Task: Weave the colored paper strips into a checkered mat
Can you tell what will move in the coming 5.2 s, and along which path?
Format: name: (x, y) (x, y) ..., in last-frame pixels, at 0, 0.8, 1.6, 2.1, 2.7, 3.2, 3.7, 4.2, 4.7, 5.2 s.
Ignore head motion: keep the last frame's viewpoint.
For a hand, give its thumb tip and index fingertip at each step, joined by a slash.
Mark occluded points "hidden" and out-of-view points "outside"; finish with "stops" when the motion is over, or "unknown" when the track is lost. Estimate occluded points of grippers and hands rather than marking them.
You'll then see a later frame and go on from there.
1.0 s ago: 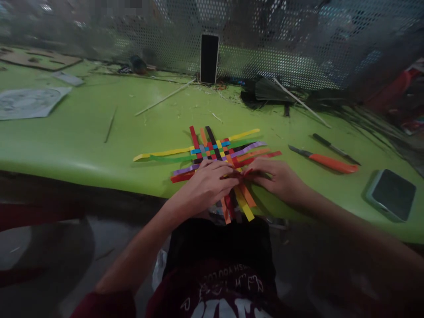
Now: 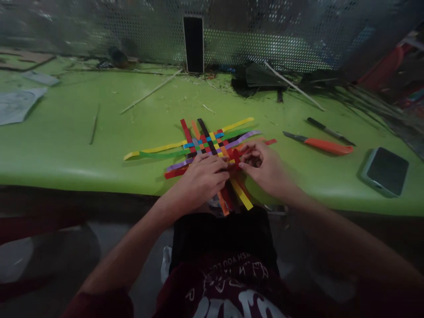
left hand: (227, 177)/(227, 181) (226, 178)/(230, 175) (226, 178)/(236, 171) (227, 178)/(236, 172) (227, 178)/(234, 171) (219, 170)/(229, 166) (218, 173)/(229, 165) stops
right hand: (239, 163)/(240, 153) (236, 160)/(235, 161) (246, 176)/(238, 172) (246, 179)/(242, 180) (249, 177)/(239, 173) (245, 182)/(237, 176) (245, 176)/(234, 166) (244, 177)/(236, 172) (245, 175)/(232, 164) (245, 176)/(233, 166)

